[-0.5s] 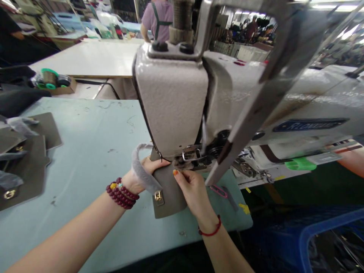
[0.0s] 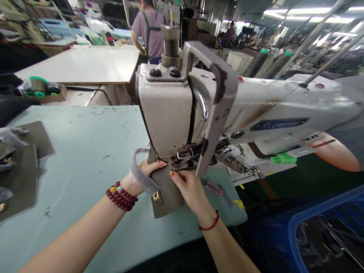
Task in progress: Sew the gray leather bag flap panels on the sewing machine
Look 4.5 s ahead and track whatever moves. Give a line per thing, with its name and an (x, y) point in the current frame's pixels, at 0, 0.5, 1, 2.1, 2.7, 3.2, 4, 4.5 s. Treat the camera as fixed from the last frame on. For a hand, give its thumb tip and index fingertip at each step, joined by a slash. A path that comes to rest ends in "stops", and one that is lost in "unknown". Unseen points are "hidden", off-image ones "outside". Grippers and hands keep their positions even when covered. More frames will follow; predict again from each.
gray leather flap panel with wrapped handle: (164, 184) (170, 184) (167, 183) (170, 184) (166, 185) (155, 178) (156, 179) (152, 172)
left hand: (168, 162)/(171, 158) (169, 168)/(167, 164) (174, 172)/(172, 167) (173, 169)/(171, 162) (169, 167)/(168, 159) (146, 162)/(153, 163) (169, 187)/(173, 196) (168, 173)/(172, 179)
right hand: (171, 173)/(175, 186) (182, 174)/(184, 184) (183, 171)/(188, 183) (182, 171)/(181, 180) (178, 176)/(179, 189) (172, 178)/(171, 191) (175, 183)/(169, 201) (175, 169)/(166, 181)

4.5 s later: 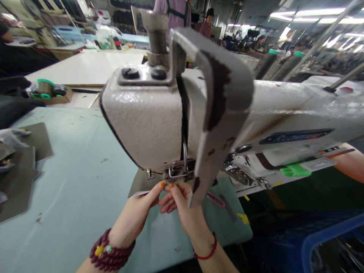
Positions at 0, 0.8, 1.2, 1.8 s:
gray leather flap panel with wrapped handle: (147, 182) (136, 189) (131, 192) (138, 188)
right hand: (171, 180)/(162, 192) (170, 198)/(165, 209) (181, 198)/(176, 205) (167, 182)/(168, 200)

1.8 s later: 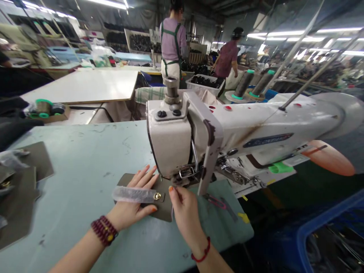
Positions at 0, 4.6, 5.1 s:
gray leather flap panel with wrapped handle: (145, 196) (145, 236) (143, 231)
left hand: (155, 209)/(158, 179) (170, 211)/(175, 217) unknown
right hand: (172, 188)/(174, 205) (184, 193)/(177, 202) (168, 188)/(165, 205)

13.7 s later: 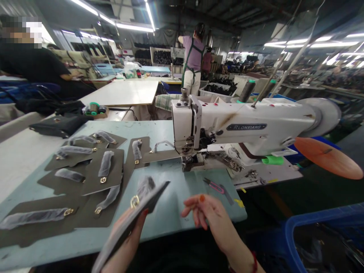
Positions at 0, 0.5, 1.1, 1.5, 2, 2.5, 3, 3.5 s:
gray leather flap panel with wrapped handle: (134, 224) (164, 188) (169, 160) (172, 164) (173, 164) (171, 157) (169, 159) (167, 154)
left hand: (147, 214)/(148, 204) (150, 218)/(154, 199) (174, 163)/(175, 165) (179, 153)/(176, 152) (179, 155)/(177, 153) (180, 164)/(178, 168) (179, 162)/(178, 164) (179, 160)/(174, 164)
right hand: (201, 192)/(186, 204) (171, 204)/(175, 216) (178, 175)/(177, 188) (180, 165)/(177, 176) (182, 166)/(178, 177) (181, 166)/(178, 175) (181, 163)/(177, 174) (180, 168)/(176, 178)

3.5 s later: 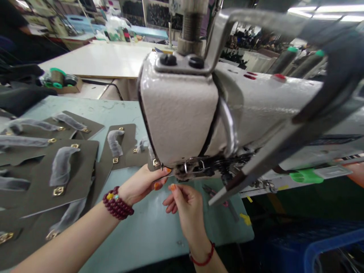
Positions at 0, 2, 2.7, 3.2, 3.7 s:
gray leather flap panel with wrapped handle: (138, 157) (133, 138) (98, 165) hidden hidden
gray leather flap panel with wrapped handle: (155, 162) (141, 190) (141, 190) (141, 190) (130, 198)
pink thread snips: (217, 197) (205, 203) hidden hidden (215, 192)
left hand: (173, 173)/(165, 176) (116, 124)/(123, 120) (87, 131)/(94, 130) unknown
right hand: (173, 183)/(167, 195) (204, 206)/(202, 200) unknown

